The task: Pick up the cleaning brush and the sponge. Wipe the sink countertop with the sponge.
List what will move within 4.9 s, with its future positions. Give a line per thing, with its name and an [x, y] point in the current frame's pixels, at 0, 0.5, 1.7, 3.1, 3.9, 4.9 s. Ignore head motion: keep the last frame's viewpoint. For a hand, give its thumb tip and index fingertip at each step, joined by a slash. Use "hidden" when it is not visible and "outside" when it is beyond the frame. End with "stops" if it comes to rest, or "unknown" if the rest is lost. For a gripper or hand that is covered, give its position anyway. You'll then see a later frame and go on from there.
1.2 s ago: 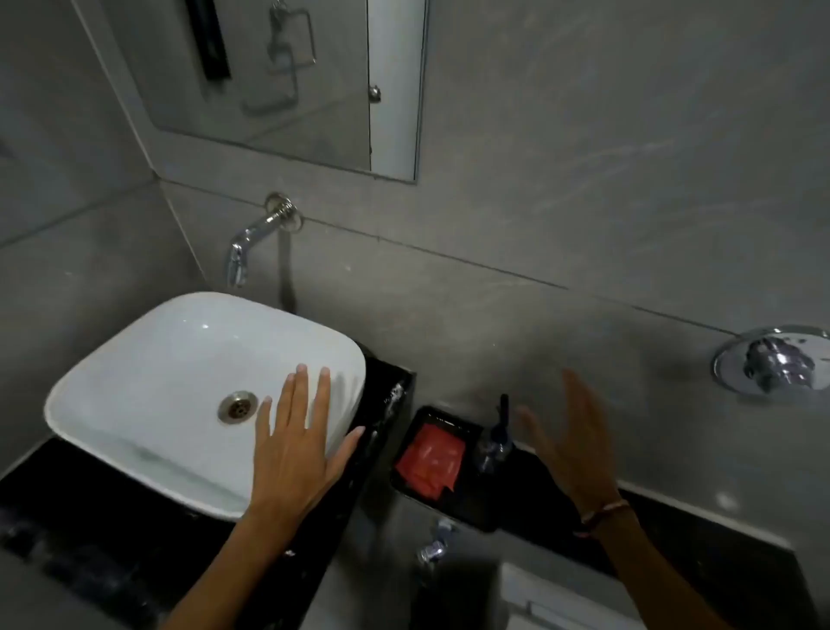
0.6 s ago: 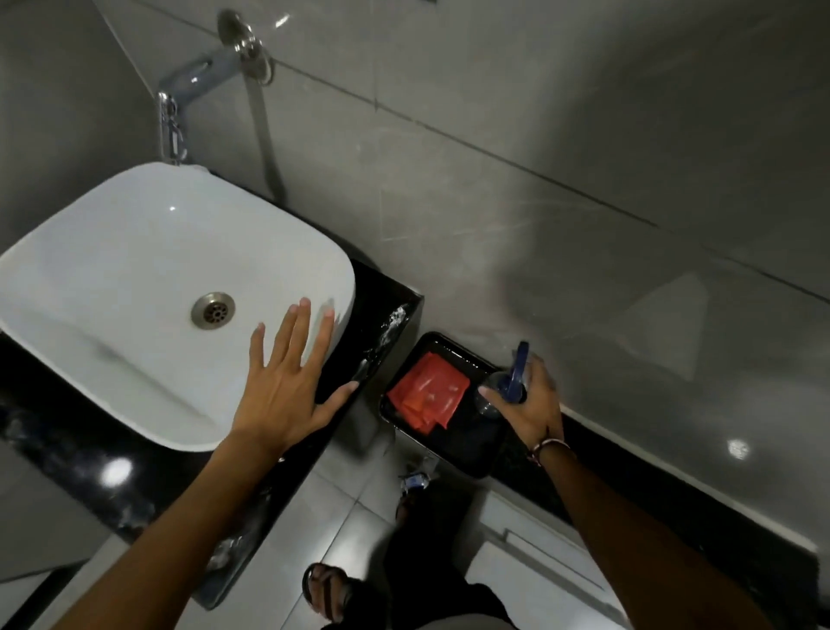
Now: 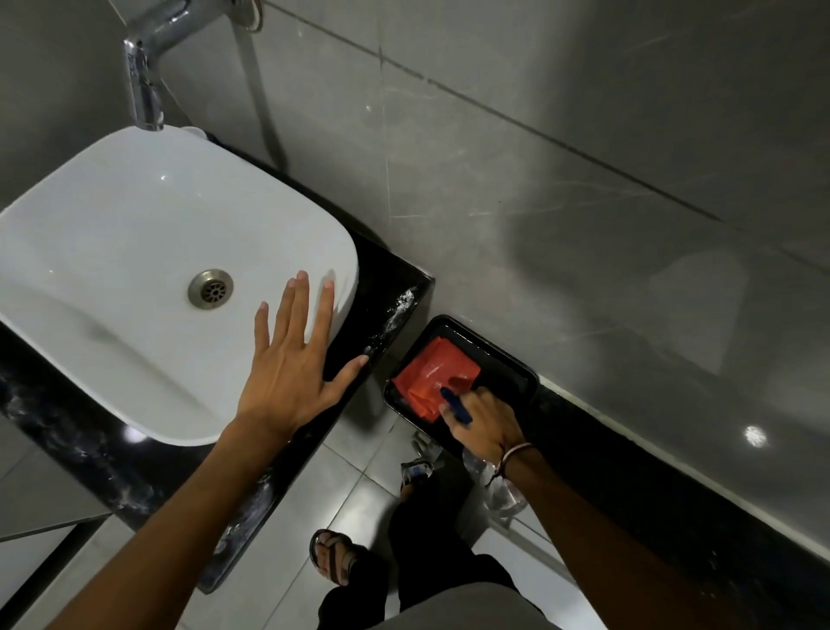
red cleaning cloth (sponge): [434, 377] [434, 377] [434, 377] [403, 283] [392, 305] [194, 500]
clear spray bottle with blue nozzle: [488, 462] [495, 467] [520, 379] stops
left hand: [362, 355]/[324, 282] [363, 354]/[322, 281] [361, 356]/[320, 285] [201, 373]/[177, 337] [194, 370]/[177, 335] [207, 522]/[205, 480]
right hand: [443, 406]/[461, 415] [456, 402]/[472, 405] [448, 423]/[458, 417] [403, 311]/[403, 273] [377, 305]/[388, 282] [179, 435]/[182, 439]

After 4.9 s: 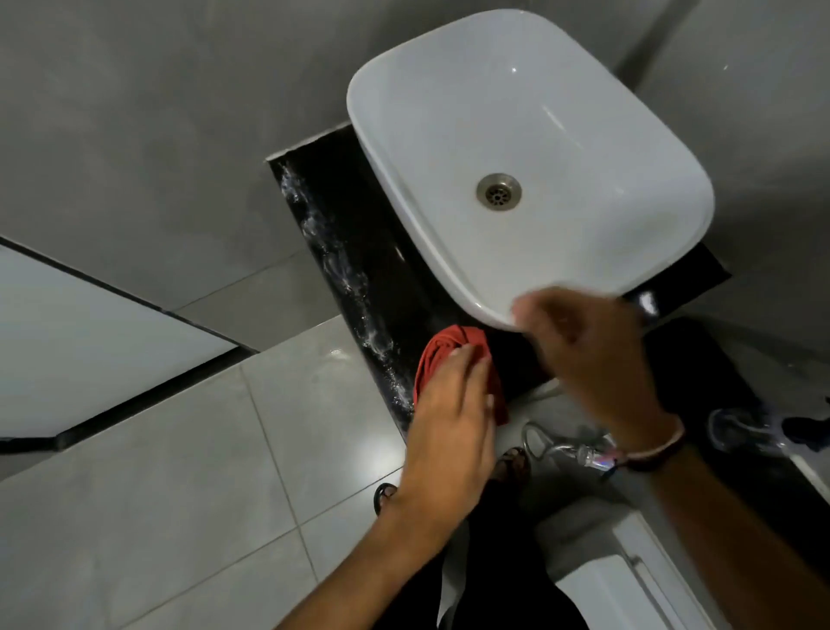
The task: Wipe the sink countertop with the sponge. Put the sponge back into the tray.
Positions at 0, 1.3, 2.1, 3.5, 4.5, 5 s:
red cleaning cloth (sponge): [456, 370] [310, 199] [295, 177] [466, 397] [502, 467] [731, 403]
left hand: [483, 394]/[480, 357] [332, 217]/[316, 186] [302, 181]/[305, 154] [495, 441]/[511, 397] [515, 488]/[476, 400] [722, 449]/[713, 353]
right hand: [520, 302]/[512, 308] [500, 267]/[521, 249] [504, 261]/[527, 255] [500, 266]/[519, 252] [520, 248]/[539, 244] [720, 407]/[705, 390]

